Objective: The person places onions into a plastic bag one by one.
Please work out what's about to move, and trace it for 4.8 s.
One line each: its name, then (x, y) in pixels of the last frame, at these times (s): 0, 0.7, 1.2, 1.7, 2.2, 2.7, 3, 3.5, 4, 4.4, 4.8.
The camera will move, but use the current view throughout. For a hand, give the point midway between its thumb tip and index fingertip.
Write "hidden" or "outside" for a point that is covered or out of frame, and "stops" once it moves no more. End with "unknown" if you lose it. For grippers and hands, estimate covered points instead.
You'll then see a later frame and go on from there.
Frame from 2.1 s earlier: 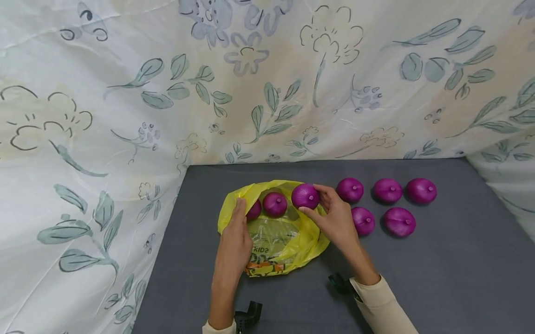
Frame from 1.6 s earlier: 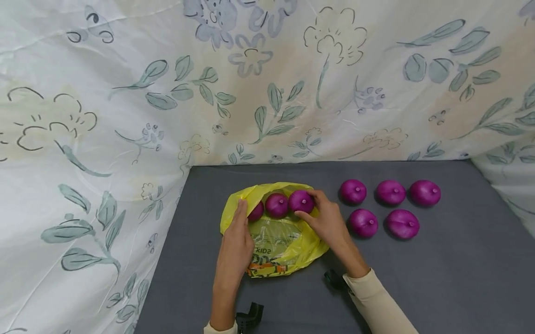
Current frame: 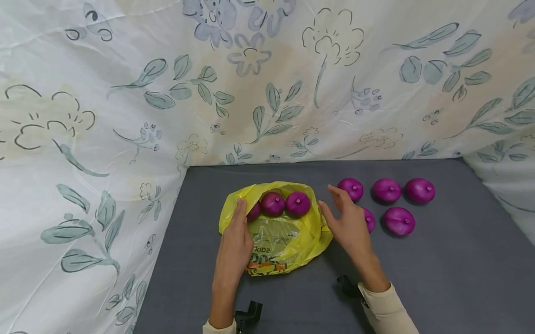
purple onion: (420, 191) (420, 191) (420, 191) (420, 191) (420, 191) (419, 191) (419, 190) (423, 191) (428, 177) (418, 166) (399, 160)
right hand: (327, 196) (402, 178) (457, 175) (462, 182) (441, 185) (430, 189) (430, 189) (433, 190) (438, 175) (426, 165) (406, 160)

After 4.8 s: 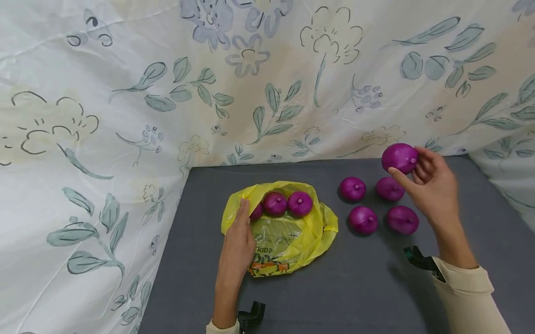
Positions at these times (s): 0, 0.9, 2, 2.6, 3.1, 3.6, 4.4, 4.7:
purple onion: (400, 159) (340, 167) (285, 197) (267, 216) (257, 227) stops
right hand: (408, 158) (346, 168) (288, 198) (270, 218) (255, 227) (248, 228) (253, 228) (261, 225)

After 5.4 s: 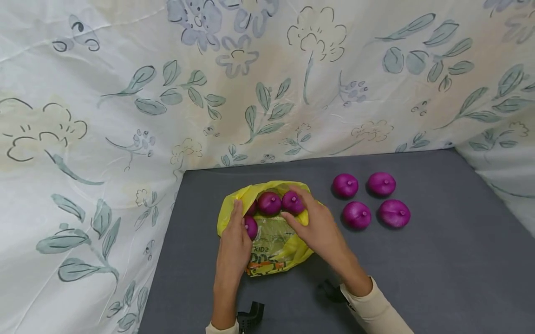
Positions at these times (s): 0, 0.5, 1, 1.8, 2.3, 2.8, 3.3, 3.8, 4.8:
purple onion: (394, 213) (394, 213) (394, 213) (394, 213) (394, 212) (393, 213) (395, 206) (374, 195) (303, 199)
right hand: (287, 202) (354, 178) (429, 178) (416, 203) (402, 208) (400, 208) (401, 202) (377, 194) (306, 200)

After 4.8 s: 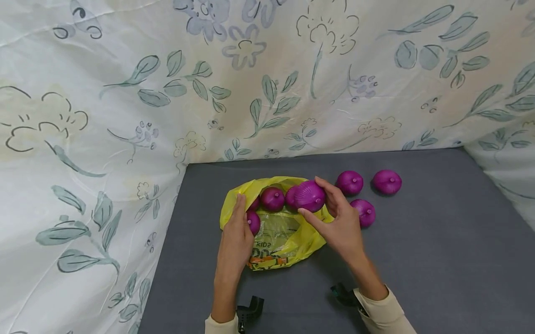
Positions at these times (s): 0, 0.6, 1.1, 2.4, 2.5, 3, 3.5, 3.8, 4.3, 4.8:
purple onion: (308, 197) (287, 207) (276, 217) (275, 222) stops
right hand: (311, 197) (287, 207) (275, 217) (275, 221) (275, 220) (286, 211) (330, 188) (365, 178) (413, 166) (433, 167)

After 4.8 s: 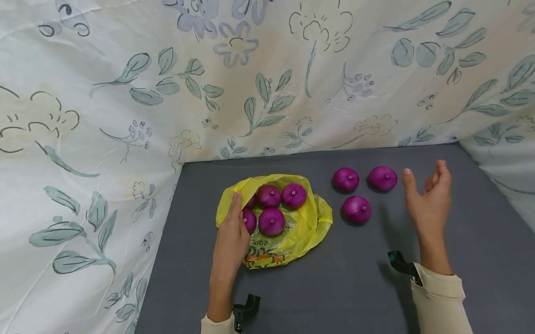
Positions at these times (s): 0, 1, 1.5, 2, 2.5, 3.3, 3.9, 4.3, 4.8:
purple onion: (382, 179) (382, 178) (381, 178) (383, 179) (382, 161) (372, 161) (335, 181) (314, 196) (301, 207)
right hand: (429, 167) (391, 172) (387, 175) (388, 175) (387, 160) (379, 164) (341, 185) (318, 198) (303, 208)

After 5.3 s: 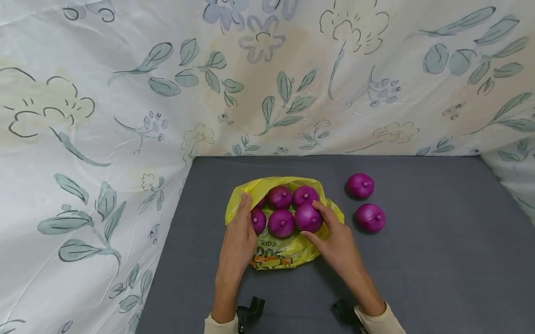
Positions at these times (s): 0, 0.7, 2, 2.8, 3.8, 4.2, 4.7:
right hand: (310, 219) (308, 219) (317, 218) (347, 210) (392, 209) (415, 209) (391, 210)

